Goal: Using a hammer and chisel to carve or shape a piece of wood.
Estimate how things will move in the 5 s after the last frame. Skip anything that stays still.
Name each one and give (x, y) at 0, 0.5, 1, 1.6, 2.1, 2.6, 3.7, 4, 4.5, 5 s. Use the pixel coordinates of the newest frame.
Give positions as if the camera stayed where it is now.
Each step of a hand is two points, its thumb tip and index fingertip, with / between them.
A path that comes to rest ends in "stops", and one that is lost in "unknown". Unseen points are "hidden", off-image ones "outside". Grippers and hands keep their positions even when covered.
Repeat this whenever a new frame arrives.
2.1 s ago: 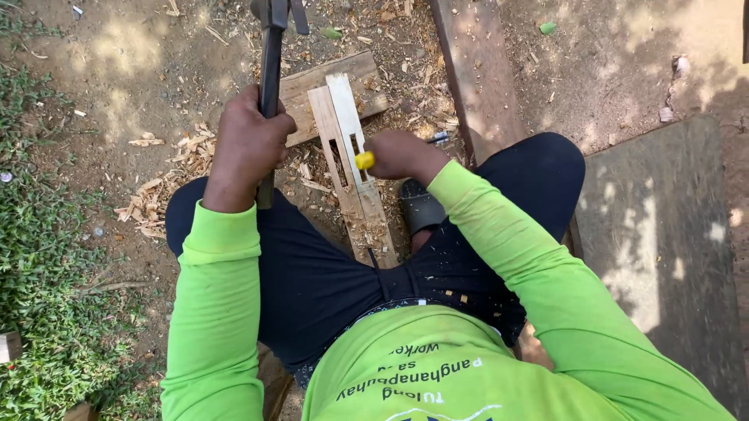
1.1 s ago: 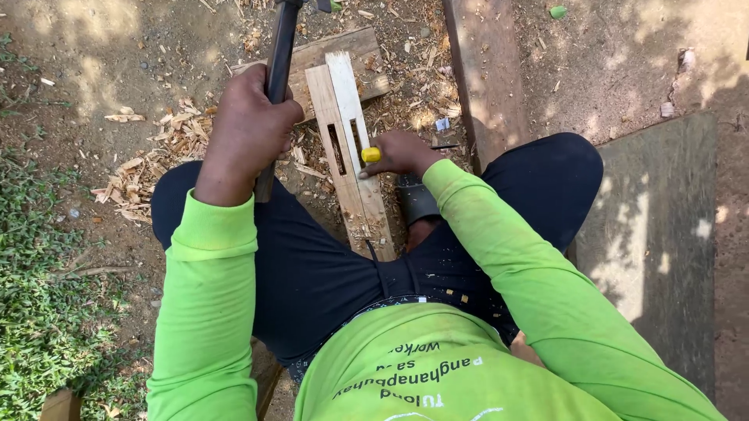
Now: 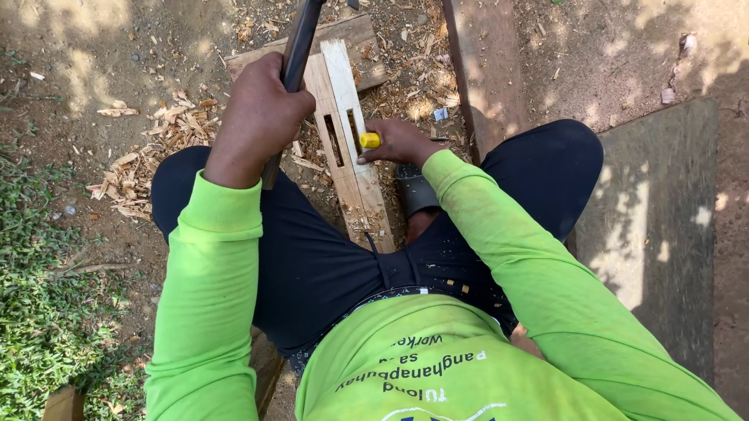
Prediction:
claw hammer with dark handle: (293, 64) (292, 74) (295, 68) (255, 45) (251, 32) (254, 44) (267, 67) (271, 73) (274, 84) (296, 89)
yellow-handled chisel: (385, 141) (384, 140) (384, 128) (419, 63) (371, 81) (360, 102) (378, 115) (381, 113) (398, 147) (398, 151)
left hand: (306, 98)/(300, 89) (308, 110)/(299, 100) (309, 104)/(302, 96) (280, 95)/(268, 87) (270, 78)/(262, 72) (273, 85)/(264, 79) (285, 112)/(273, 105) (286, 117)/(275, 110) (285, 124)/(272, 114) (300, 124)/(285, 115)
right hand: (359, 163)/(367, 141) (361, 163)/(365, 143) (361, 153)/(369, 134) (387, 85)/(395, 75) (355, 109)/(350, 98) (344, 131)/(340, 120) (346, 126)/(367, 132) (354, 123)/(371, 125) (375, 168)/(370, 148) (375, 175)/(376, 158)

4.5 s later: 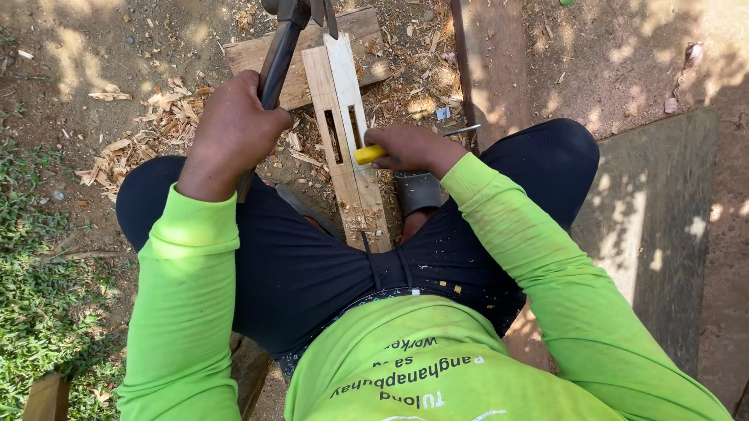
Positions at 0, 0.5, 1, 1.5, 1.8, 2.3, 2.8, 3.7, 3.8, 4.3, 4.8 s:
claw hammer with dark handle: (273, 77) (295, 83) (277, 65) (264, 66) (261, 62) (264, 70) (265, 75) (309, 92) (310, 93) (308, 90) (308, 86)
yellow-handled chisel: (398, 146) (398, 149) (389, 83) (357, 97) (360, 87) (367, 81) (353, 96) (352, 93) stops
left hand: (283, 119)/(269, 108) (298, 120)/(283, 110) (287, 109)/(272, 100) (277, 108)/(263, 104) (276, 113)/(265, 107) (277, 119)/(265, 112) (280, 124)/(266, 116) (299, 135)/(284, 119) (298, 136)/(285, 122) (292, 132)/(280, 119) (295, 129)/(283, 114)
right hand: (374, 166)/(369, 146) (374, 173)/(375, 156) (369, 91)/(363, 76) (343, 104)/(346, 98) (341, 90)/(348, 88) (352, 79)/(354, 80) (334, 96)/(339, 93) (324, 88)/(333, 84) (327, 89)/(333, 73) (326, 86)/(330, 75) (331, 85)/(335, 70)

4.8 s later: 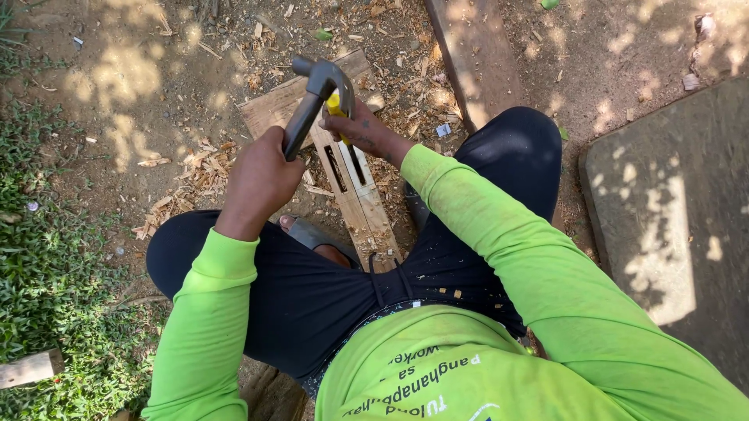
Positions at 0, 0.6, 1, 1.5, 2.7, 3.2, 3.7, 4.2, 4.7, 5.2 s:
claw hammer with dark handle: (300, 124) (300, 127) (300, 130) (286, 130) (263, 107) (280, 128) (297, 133) (292, 128) (293, 122) (287, 109)
yellow-handled chisel: (341, 123) (341, 123) (343, 127) (339, 124) (350, 105) (339, 122) (338, 123) (339, 122) (337, 118) (339, 115)
left hand: (293, 162)/(281, 151) (294, 162)/(280, 150) (290, 167)/(280, 155) (288, 172)/(275, 160) (274, 146)/(264, 140) (287, 171)/(271, 162) (290, 167)/(278, 156) (279, 162)/(269, 148) (274, 150)/(268, 137) (272, 147)/(270, 135)
right hand: (324, 119)/(327, 105) (319, 120)/(329, 122) (321, 114)/(328, 120) (316, 122)/(325, 117) (330, 95)/(338, 101) (309, 116)/(322, 124) (315, 115)/(320, 110) (312, 114)/(318, 107) (311, 111)/(317, 105) (314, 110)/(325, 115)

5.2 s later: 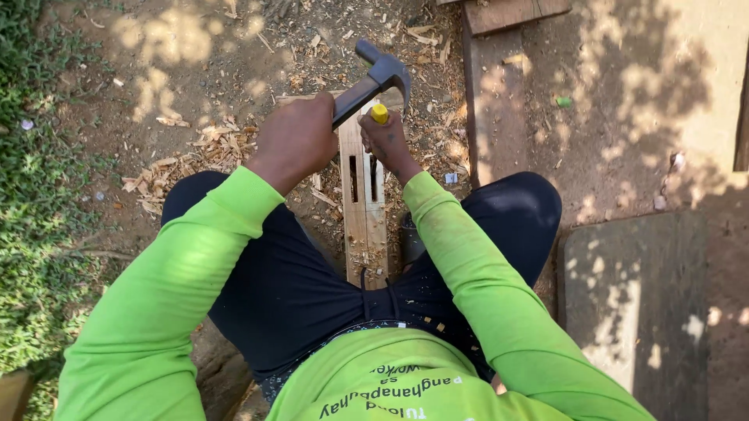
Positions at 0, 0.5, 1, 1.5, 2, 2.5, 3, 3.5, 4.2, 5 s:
claw hammer with dark handle: (346, 104) (356, 95) (355, 125) (353, 126) (347, 121) (338, 123) (332, 120) (323, 107) (324, 114) (341, 133)
yellow-handled chisel: (377, 130) (381, 128) (378, 140) (376, 143) (376, 138) (379, 144) (423, 121) (401, 125) (382, 140) (382, 154)
left hand: (322, 132)/(323, 121) (331, 128)/(331, 120) (330, 141)/(329, 133) (330, 147)/(330, 138) (328, 155)/(327, 146) (328, 157)/(320, 146) (325, 160)/(314, 147) (319, 147)/(307, 136) (320, 154)/(308, 142) (329, 172)/(320, 159)
right hand: (357, 118)/(364, 126) (369, 115)/(376, 124) (363, 123)/(367, 130) (361, 122)/(370, 138) (357, 134)/(368, 140) (360, 133)/(369, 145) (412, 96)/(426, 113) (382, 110)/(390, 117) (360, 133)/(366, 138) (361, 145)/(369, 149)

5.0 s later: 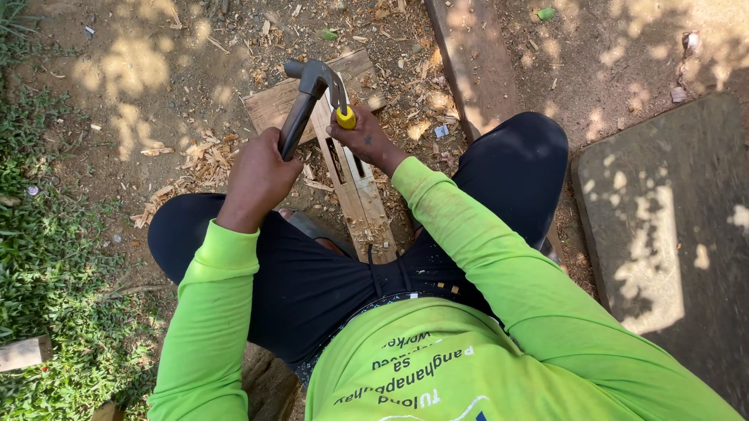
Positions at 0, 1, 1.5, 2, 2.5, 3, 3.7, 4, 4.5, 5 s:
claw hammer with dark handle: (296, 124) (313, 136) (315, 139) (314, 133) (306, 120) (300, 107) (307, 132) (312, 133) (317, 138) (292, 125)
left hand: (295, 167)/(284, 155) (309, 179)/(293, 166) (304, 168)/(290, 156) (301, 170)/(291, 156) (295, 161)/(282, 147) (301, 151)/(285, 138) (291, 163)/(285, 151) (297, 165)/(290, 155) (303, 170)/(295, 157) (297, 164)/(283, 154)
right hand: (326, 129)/(336, 130) (321, 131)/(326, 115) (326, 128)/(327, 107) (324, 125)/(330, 118) (323, 127)/(332, 127) (321, 126)/(330, 127) (322, 123)/(325, 111) (323, 126)/(329, 120) (328, 124)/(335, 128) (321, 126)/(336, 130)

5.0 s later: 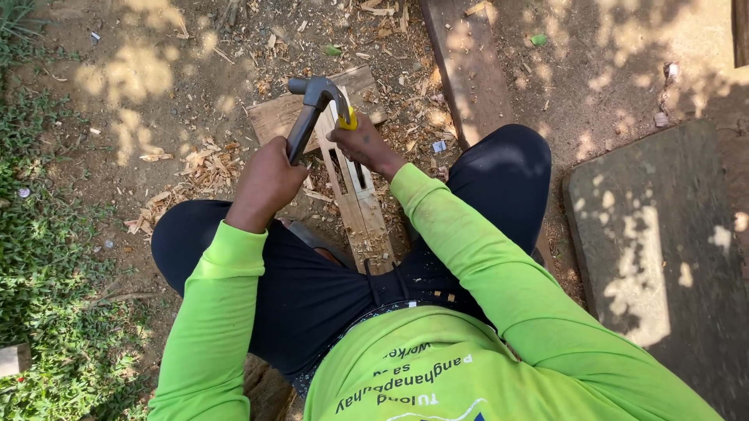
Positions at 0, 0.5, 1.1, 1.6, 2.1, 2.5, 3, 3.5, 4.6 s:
claw hammer with dark handle: (300, 133) (303, 136) (304, 135) (298, 124) (304, 129) (322, 137) (320, 128) (314, 124) (327, 141)
right hand: (327, 135)/(341, 140) (329, 132)/(339, 133) (337, 119)/(345, 123) (331, 134)/(341, 132) (334, 136)/(345, 133) (338, 137)/(342, 133) (331, 136)/(341, 141) (329, 134)/(340, 136) (335, 141)/(341, 135)

